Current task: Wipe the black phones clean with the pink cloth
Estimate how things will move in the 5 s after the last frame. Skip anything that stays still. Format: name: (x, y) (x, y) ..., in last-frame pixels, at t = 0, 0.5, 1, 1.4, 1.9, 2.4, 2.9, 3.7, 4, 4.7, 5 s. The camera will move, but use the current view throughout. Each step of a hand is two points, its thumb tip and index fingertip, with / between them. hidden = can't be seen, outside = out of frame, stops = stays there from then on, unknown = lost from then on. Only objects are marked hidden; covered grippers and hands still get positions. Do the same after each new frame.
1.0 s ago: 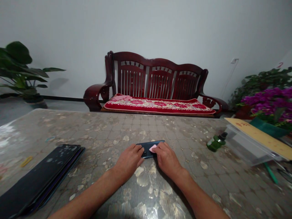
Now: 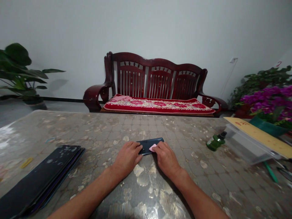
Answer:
black smartphone: (150, 147) (151, 146) (149, 144) (149, 145) (152, 148) (149, 146) (147, 151) (147, 151) (147, 150) (150, 152) (150, 152)
small pink cloth: (153, 148) (150, 149) (151, 146) (156, 140) (165, 138) (166, 138) (161, 142) (154, 142) (157, 141) (149, 146) (153, 144)
left hand: (140, 155)/(143, 148) (139, 153)/(141, 149) (140, 152)/(140, 149) (147, 159)/(144, 155) (141, 151)/(158, 143) (147, 155)/(145, 139) (136, 163)/(140, 144) (137, 160)/(140, 144) (138, 162)/(141, 142) stops
right hand: (157, 150)/(150, 150) (153, 152)/(148, 151) (155, 148)/(148, 149) (161, 143)/(154, 141) (167, 139)/(162, 136) (167, 140)/(162, 136) (165, 144)/(158, 143) (159, 145)/(152, 145) (160, 144)/(153, 144) (154, 150)/(146, 149) (158, 148)/(151, 147)

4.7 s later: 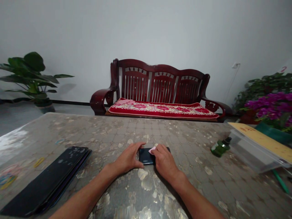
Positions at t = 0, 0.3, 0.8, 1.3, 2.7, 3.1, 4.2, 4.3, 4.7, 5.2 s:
black smartphone: (154, 156) (154, 156) (155, 156) (154, 156) (155, 155) (155, 154) (156, 150) stops
small pink cloth: (153, 150) (157, 148) (160, 151) (166, 150) (161, 156) (164, 155) (167, 147) (160, 151) (172, 147) (172, 146)
left hand: (144, 169)/(146, 144) (143, 166)/(146, 146) (143, 166)/(146, 147) (143, 166)/(146, 151) (145, 165)/(147, 155) (145, 165)/(147, 154) (147, 154)/(146, 154) (147, 155)/(146, 153) (146, 159)/(147, 153) (146, 164)/(147, 153)
right hand: (158, 154)/(151, 153) (162, 152)/(155, 151) (164, 155)/(156, 154) (169, 153)/(162, 152) (167, 159)/(160, 158) (170, 158)/(162, 157) (170, 152)/(163, 148) (164, 155)/(157, 152) (178, 151)/(170, 147) (176, 150)/(169, 146)

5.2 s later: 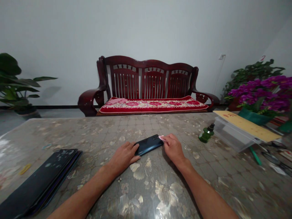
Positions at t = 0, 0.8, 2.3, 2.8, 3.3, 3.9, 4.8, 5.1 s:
small pink cloth: (162, 138) (163, 139) (149, 132) (142, 134) (142, 136) (146, 132) (148, 133) (148, 139)
left hand: (138, 157)/(139, 147) (143, 161)/(146, 154) stops
right hand: (165, 141)/(159, 138) (165, 141)/(160, 138) (151, 131)/(148, 134) (144, 134)/(140, 137) (145, 135)/(140, 138) (149, 133)/(144, 135) (151, 133)/(146, 136) (152, 138)/(146, 141)

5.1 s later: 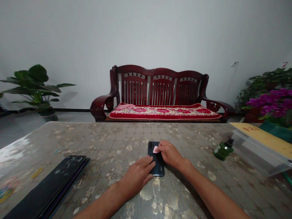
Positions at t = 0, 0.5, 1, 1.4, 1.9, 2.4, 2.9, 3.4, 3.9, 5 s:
small pink cloth: (156, 150) (157, 153) (163, 150) (171, 145) (171, 145) (172, 146) (164, 149) (159, 152) (159, 150) (157, 152)
left hand: (150, 176)/(156, 166) (150, 175)/(156, 166) (151, 175)/(155, 165) (161, 172)/(157, 165) (150, 163)/(157, 146) (148, 159)/(149, 146) (142, 168)/(145, 150) (140, 166)/(145, 152) (145, 167)/(148, 153) (146, 165)/(149, 155)
right hand: (160, 150)/(154, 153) (161, 154)/(155, 157) (163, 152)/(162, 152) (171, 146)/(169, 142) (171, 147)/(168, 143) (171, 145)/(168, 143) (166, 150)/(162, 150) (162, 153)/(157, 154) (160, 151)/(157, 153) (158, 154)/(155, 155)

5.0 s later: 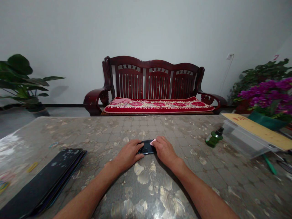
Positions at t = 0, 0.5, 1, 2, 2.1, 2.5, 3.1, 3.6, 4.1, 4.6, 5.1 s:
small pink cloth: (153, 142) (152, 144) (150, 141) (151, 147) (153, 146) (154, 146) (161, 143) (162, 145) (160, 145) (157, 146) (155, 146)
right hand: (155, 144)/(152, 145) (154, 145)/(150, 146) (151, 144)/(148, 144) (153, 150)/(149, 151) (155, 148)/(151, 149) (156, 149)/(152, 151) (163, 144)/(159, 146) (165, 146)/(160, 146) (163, 147)/(158, 148) (159, 147)/(155, 148) (158, 147)/(154, 149)

